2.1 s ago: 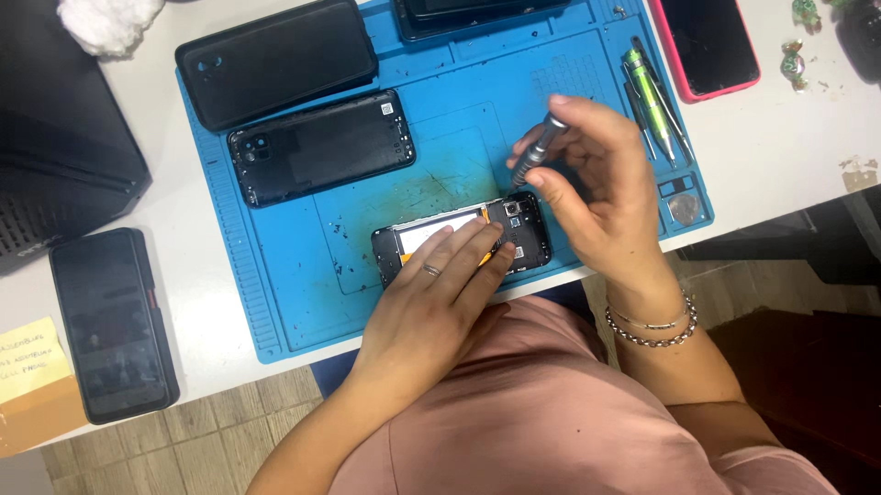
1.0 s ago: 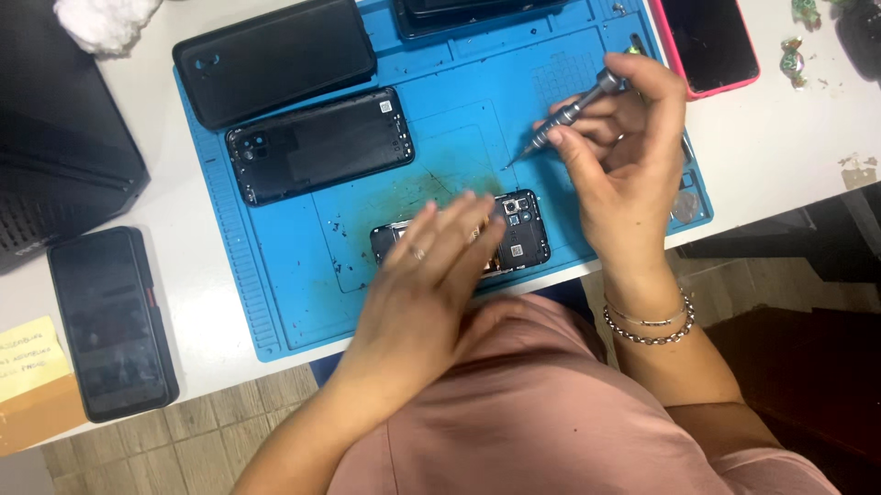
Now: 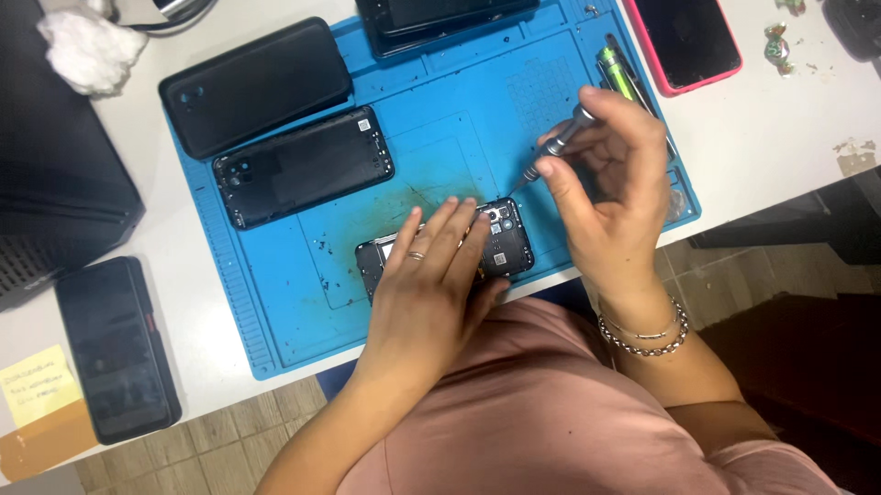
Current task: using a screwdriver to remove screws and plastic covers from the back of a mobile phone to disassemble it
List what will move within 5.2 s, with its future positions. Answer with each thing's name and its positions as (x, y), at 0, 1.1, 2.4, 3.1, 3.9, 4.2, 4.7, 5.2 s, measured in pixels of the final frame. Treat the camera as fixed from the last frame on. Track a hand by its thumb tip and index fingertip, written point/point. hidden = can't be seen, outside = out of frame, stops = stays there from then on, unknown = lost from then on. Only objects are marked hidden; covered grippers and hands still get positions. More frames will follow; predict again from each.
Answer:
grey metal precision screwdriver: (552, 148) (518, 153) (528, 154) (527, 159) (535, 153) (533, 156) (535, 135) (545, 124)
left hand: (502, 275)/(483, 220) (500, 275)/(480, 219) (501, 277)/(480, 217) (498, 277)/(480, 220) (499, 277)/(478, 218) (500, 277)/(480, 218) (501, 279)/(479, 218) (541, 266)/(491, 174)
right hand: (541, 154)/(586, 99) (524, 169)/(524, 108) (522, 171)/(545, 106) (533, 169)/(545, 116) (525, 166)/(560, 108) (525, 168)/(558, 109) (522, 144)/(574, 88) (529, 133)/(581, 78)

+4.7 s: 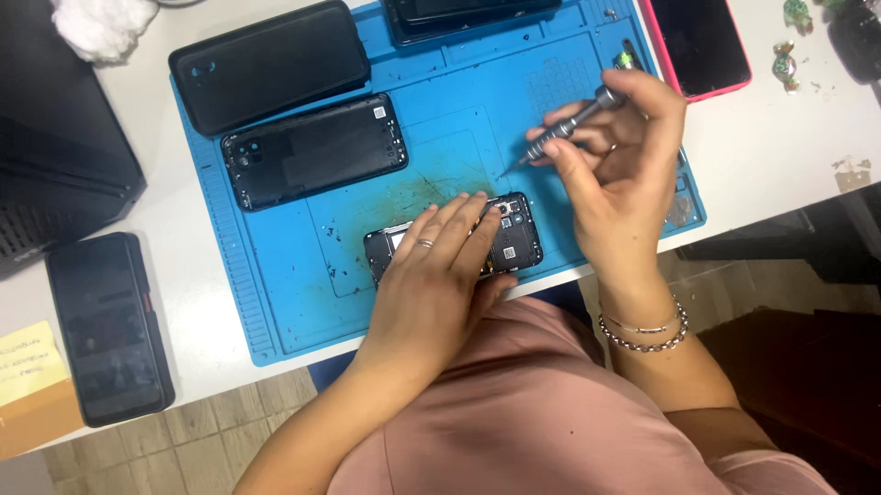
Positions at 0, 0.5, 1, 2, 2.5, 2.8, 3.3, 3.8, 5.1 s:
grey metal precision screwdriver: (563, 129) (571, 120) (603, 119) (581, 179) (579, 180) (573, 178) (559, 181) (562, 175) (570, 186)
left hand: (513, 273)/(495, 212) (555, 262)/(510, 168) (531, 258)/(489, 167) (503, 272)/(490, 216) stops
right hand: (548, 138)/(607, 84) (553, 128)/(611, 76) (593, 123)/(666, 69) (566, 188)/(624, 136) (566, 190)/(621, 139) (574, 190)/(610, 138) (548, 217)/(582, 142) (533, 206)/(582, 129) (572, 199)/(605, 148)

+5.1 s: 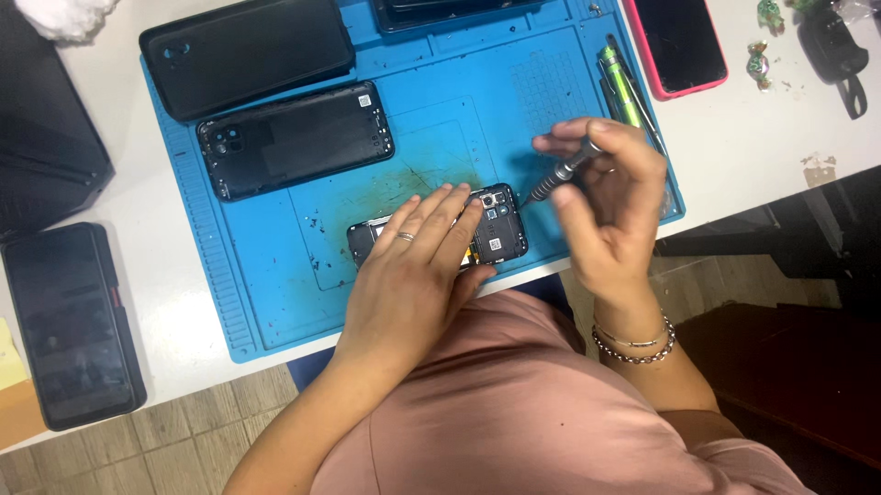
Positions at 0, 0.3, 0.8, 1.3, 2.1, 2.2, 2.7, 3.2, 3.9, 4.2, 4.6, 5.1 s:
grey metal precision screwdriver: (560, 173) (561, 175) (561, 171) (562, 165) (552, 175) (551, 172) (556, 177) (558, 183) (563, 180) (560, 172) (589, 157) (579, 153)
right hand: (562, 187)/(595, 135) (557, 192)/(595, 132) (575, 180)/(600, 128) (549, 180)/(596, 119) (521, 207)/(575, 137) (543, 193)/(574, 133) (542, 192)/(587, 139) (534, 201)/(586, 152) (554, 196)/(597, 145) (556, 190)/(590, 137) (567, 169)/(632, 111) (557, 166)/(617, 103)

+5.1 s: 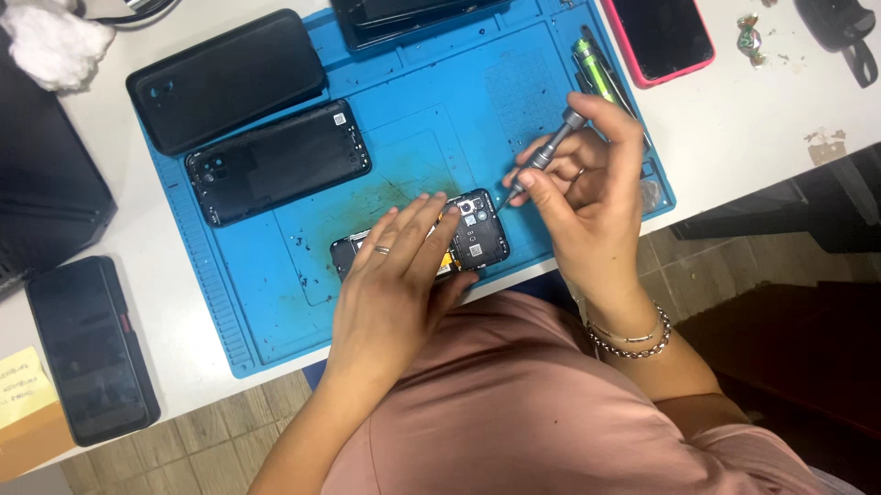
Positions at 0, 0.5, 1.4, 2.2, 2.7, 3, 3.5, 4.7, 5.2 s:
grey metal precision screwdriver: (541, 157) (541, 156) (539, 151) (533, 165) (508, 186) (505, 184) (513, 180) (517, 177) (505, 228)
right hand: (522, 171)/(573, 105) (521, 167)/(573, 99) (515, 159)/(569, 95) (507, 179)/(565, 114) (497, 219)/(518, 153) (516, 201)/(518, 146) (492, 212)/(530, 141) (500, 196)/(537, 131) (489, 251)/(532, 190)

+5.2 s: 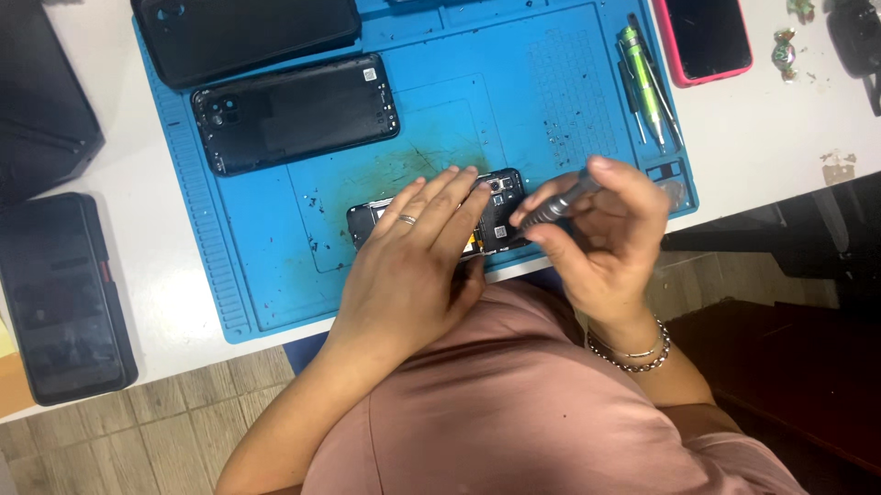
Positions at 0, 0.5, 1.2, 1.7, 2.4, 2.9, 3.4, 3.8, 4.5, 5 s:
grey metal precision screwdriver: (555, 208) (597, 196) (588, 185) (586, 184) (576, 184) (581, 183) (580, 187) (583, 174) stops
left hand: (481, 256)/(488, 187) (489, 247)/(491, 177) (489, 244)/(491, 190) (490, 245)/(489, 190) (493, 247)/(488, 193) (491, 247)/(487, 195) (493, 248)/(488, 196) (492, 247)/(488, 195) (492, 248)/(487, 196) (501, 259)/(488, 215)
right hand: (530, 232)/(594, 169) (570, 215)/(652, 159) (560, 205)/(640, 150) (561, 204)/(630, 151) (548, 210)/(602, 141) (545, 220)/(624, 144) (570, 217)/(619, 147) (570, 192)/(621, 119) (569, 198)/(627, 143) (566, 195)/(627, 139)

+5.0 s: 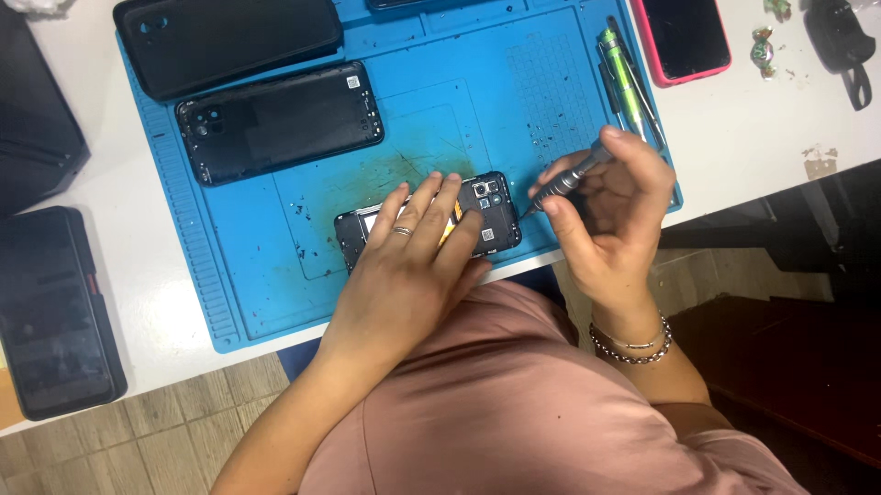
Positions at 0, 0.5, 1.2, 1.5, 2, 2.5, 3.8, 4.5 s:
grey metal precision screwdriver: (566, 180) (554, 199) (562, 189) (563, 189) (570, 201) stops
left hand: (488, 261)/(474, 218) (480, 243)/(475, 220) stops
right hand: (548, 196)/(604, 140) (532, 223)/(589, 170) (570, 200)/(598, 150) (560, 209)/(600, 151) (561, 215)/(616, 164) (554, 223)/(601, 171) (559, 221)/(604, 174) (561, 219)/(603, 175)

